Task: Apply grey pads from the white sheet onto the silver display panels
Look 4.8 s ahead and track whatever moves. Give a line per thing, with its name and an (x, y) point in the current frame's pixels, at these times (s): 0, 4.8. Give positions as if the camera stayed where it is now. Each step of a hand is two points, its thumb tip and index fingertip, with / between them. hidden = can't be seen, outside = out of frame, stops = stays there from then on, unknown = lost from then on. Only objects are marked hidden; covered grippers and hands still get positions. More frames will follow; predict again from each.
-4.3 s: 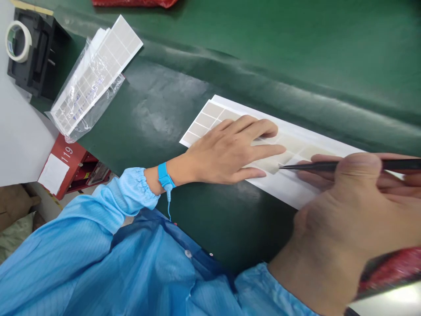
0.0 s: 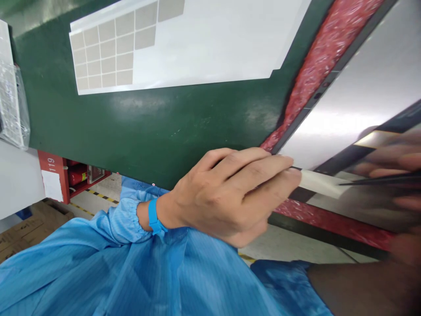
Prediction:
silver display panel on red bubble wrap: (368, 123) outside
left hand: (255, 201)/(296, 174) (42, 140)/(63, 115)

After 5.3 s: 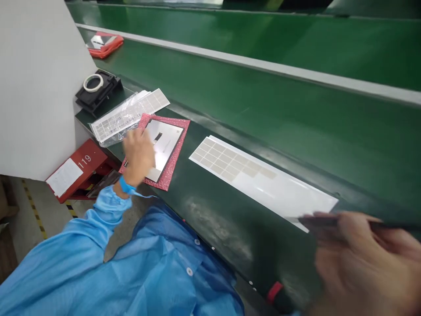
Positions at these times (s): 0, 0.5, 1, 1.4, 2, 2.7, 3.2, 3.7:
black tweezers: (359, 224) (291, 179) (292, 179) (293, 180) (291, 179) (290, 179) outside hidden
silver display panel on red bubble wrap: (158, 149) (167, 144) (167, 144) (167, 144) (167, 144) (167, 144) (167, 144) hidden
small grey pad: hidden (244, 183) (244, 183) (244, 183) (244, 183) (245, 185) (341, 221) hidden
left hand: (154, 144)/(152, 135) (237, 186)/(242, 179) (237, 187)/(246, 179) (238, 188)/(247, 179) (238, 187)/(248, 180) (238, 187)/(247, 179) (230, 174)/(233, 162) outside
right hand: (328, 213)/(340, 227) (280, 178)/(283, 178) (282, 178)/(283, 177) (280, 175)/(282, 177) (279, 171)/(282, 176) (277, 175)/(280, 179) outside unknown

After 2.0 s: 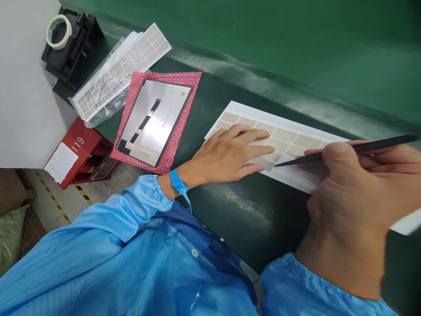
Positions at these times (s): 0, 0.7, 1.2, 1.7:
black tweezers: (347, 152) (346, 152) outside hidden
small grey pad: (267, 163) (268, 164) (416, 207) hidden
left hand: (256, 164)/(272, 152) (256, 165)/(270, 152) (246, 149)/(252, 131) outside

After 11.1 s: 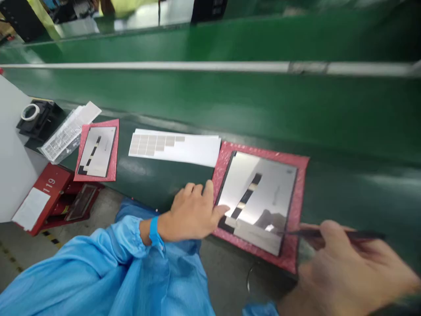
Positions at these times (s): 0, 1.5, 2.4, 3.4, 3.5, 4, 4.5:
black tweezers: (332, 234) (217, 157) hidden (196, 142) (196, 142) (249, 149) outside
silver display panel on red bubble wrap: (258, 203) (94, 160) (95, 150) stops
small grey pad: hidden hidden (178, 156) (178, 156) (178, 156) (219, 159) (413, 219)
left hand: (226, 206)/(210, 182) (99, 154)/(96, 146) (175, 163)/(177, 152) (175, 164)/(177, 152) (175, 164)/(177, 152) (170, 162)/(170, 148) (307, 223)/(291, 202)
right hand: (315, 225)/(322, 230) (204, 149)/(211, 157) unknown

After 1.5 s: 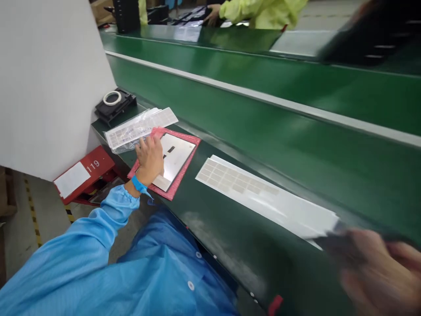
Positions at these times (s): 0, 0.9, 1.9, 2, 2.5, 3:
black tweezers: (362, 237) hidden (317, 196) (316, 197) outside hidden
silver display panel on red bubble wrap: (168, 160) (182, 152) stops
small grey pad: hidden (268, 198) (268, 198) (268, 198) (338, 232) outside
left hand: (164, 153)/(163, 142) (260, 205)/(264, 192) (260, 206)/(266, 192) (260, 206)/(266, 192) (250, 199)/(254, 182) outside

